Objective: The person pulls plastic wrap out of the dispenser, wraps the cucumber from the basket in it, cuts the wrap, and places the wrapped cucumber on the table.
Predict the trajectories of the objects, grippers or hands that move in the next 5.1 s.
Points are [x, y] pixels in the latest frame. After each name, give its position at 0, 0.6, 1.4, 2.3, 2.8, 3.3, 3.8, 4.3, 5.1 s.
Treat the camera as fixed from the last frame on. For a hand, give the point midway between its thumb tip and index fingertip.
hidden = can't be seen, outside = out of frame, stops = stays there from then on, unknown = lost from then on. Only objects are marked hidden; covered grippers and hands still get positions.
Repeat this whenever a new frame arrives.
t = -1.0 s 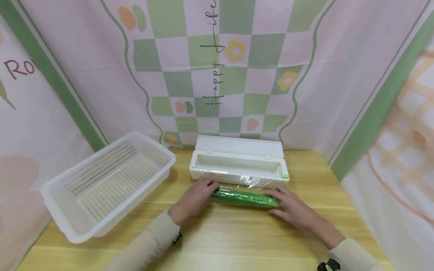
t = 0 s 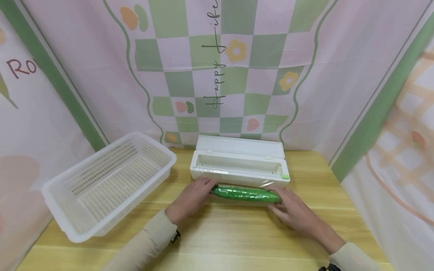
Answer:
green cucumber: [245, 194] [246, 193] [245, 190] [244, 184] [242, 183] [241, 182] [244, 180] [245, 172] [250, 165]
clear plastic wrap sheet: [243, 184] [244, 183] [243, 181] [243, 177] [242, 176] [241, 176] [243, 175] [244, 170] [248, 165]
left hand: [226, 190] [225, 191] [224, 188] [223, 181] [224, 180] [224, 178] [226, 176] [227, 166] [227, 163]
right hand: [275, 197] [280, 194] [282, 193] [281, 188] [273, 185] [268, 185] [269, 184] [272, 177] [281, 172]

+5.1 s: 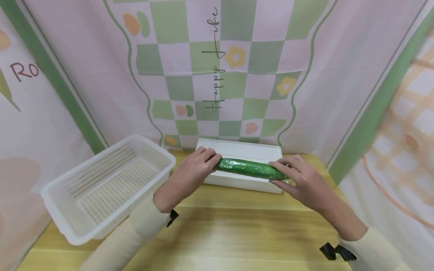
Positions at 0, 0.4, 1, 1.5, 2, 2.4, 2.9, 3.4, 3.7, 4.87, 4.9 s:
green cucumber: [248, 168] [246, 192] [239, 217] [238, 215] [239, 213] [240, 211] [238, 207] [237, 204] [237, 202] [239, 196] [239, 196]
clear plastic wrap sheet: [247, 167] [242, 182] [238, 196] [237, 199] [238, 194] [239, 192] [238, 192] [237, 191] [237, 189] [239, 186] [239, 186]
left hand: [226, 165] [223, 186] [221, 213] [222, 213] [232, 211] [234, 209] [232, 206] [229, 202] [229, 198] stops
right hand: [279, 174] [277, 198] [265, 220] [263, 219] [263, 216] [262, 212] [260, 210] [261, 206] [262, 204] [264, 201] [264, 200]

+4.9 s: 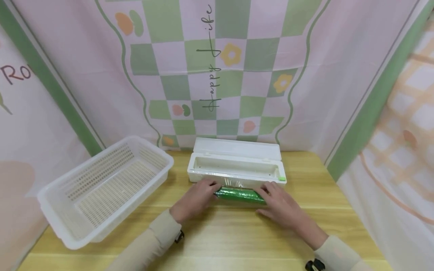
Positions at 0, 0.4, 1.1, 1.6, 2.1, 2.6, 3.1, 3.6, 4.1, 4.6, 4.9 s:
green cucumber: [238, 195] [239, 193] [243, 177] [246, 166] [242, 193] [240, 213] [237, 212] [237, 208] [238, 204] [238, 200] [238, 197]
clear plastic wrap sheet: [237, 184] [238, 184] [242, 175] [243, 166] [239, 184] [236, 195] [237, 195] [237, 189] stops
left hand: [228, 195] [231, 191] [228, 174] [227, 163] [222, 190] [222, 210] [223, 209] [226, 205] [226, 200] [228, 196] [229, 195]
right hand: [263, 199] [268, 195] [273, 181] [275, 170] [272, 196] [266, 217] [263, 214] [263, 210] [263, 206] [262, 203] [263, 199]

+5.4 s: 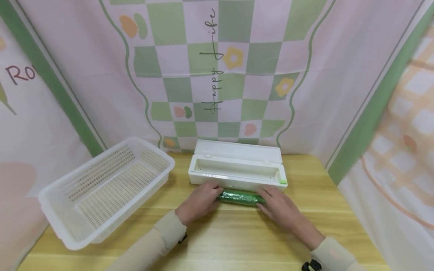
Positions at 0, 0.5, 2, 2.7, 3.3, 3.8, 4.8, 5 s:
clear plastic wrap sheet: [239, 187] [238, 187] [249, 193] stops
small green slide cutter: [283, 182] [283, 182] [283, 182] [283, 181] [282, 180] [280, 180] [269, 178] [265, 178]
left hand: [229, 196] [227, 198] [288, 179] [293, 182] [290, 181] [289, 181] [275, 180] [271, 180]
right hand: [265, 198] [270, 199] [288, 178] stops

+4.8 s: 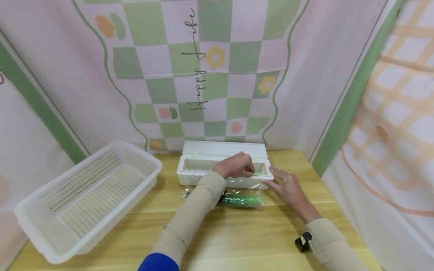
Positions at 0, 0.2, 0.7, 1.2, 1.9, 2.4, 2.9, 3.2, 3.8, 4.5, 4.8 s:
green cucumber: [227, 199] [227, 199] [227, 199] [227, 199] [227, 199] [227, 199] [226, 200] [227, 199] [228, 205] [227, 219] [227, 218]
clear plastic wrap sheet: [231, 187] [231, 187] [231, 187] [231, 187] [231, 187] [231, 187] [215, 189] [218, 189] [219, 191] [218, 205] [220, 205]
small green slide cutter: [256, 174] [253, 174] [240, 173] [222, 172] [184, 170] stops
left hand: [262, 176] [259, 176] [243, 175] [223, 173] [185, 169] [186, 164] [211, 193] [216, 199] [217, 201] [216, 218] [223, 217]
right hand: [275, 175] [275, 175] [276, 175] [276, 175] [276, 175] [277, 174] [256, 194] [250, 202] [251, 207] [253, 219] [252, 217]

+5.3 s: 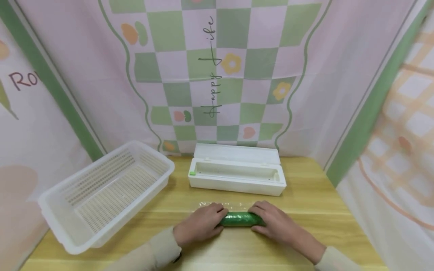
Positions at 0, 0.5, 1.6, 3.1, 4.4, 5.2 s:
green cucumber: [235, 219] [235, 214] [233, 212] [224, 201] [225, 207] [217, 197]
clear plastic wrap sheet: [234, 211] [235, 212] [233, 212] [224, 201] [225, 207] [217, 197]
left hand: [234, 220] [238, 214] [242, 213] [233, 203] [228, 212] [229, 203]
right hand: [258, 221] [257, 215] [256, 216] [262, 212] [262, 214] [266, 196]

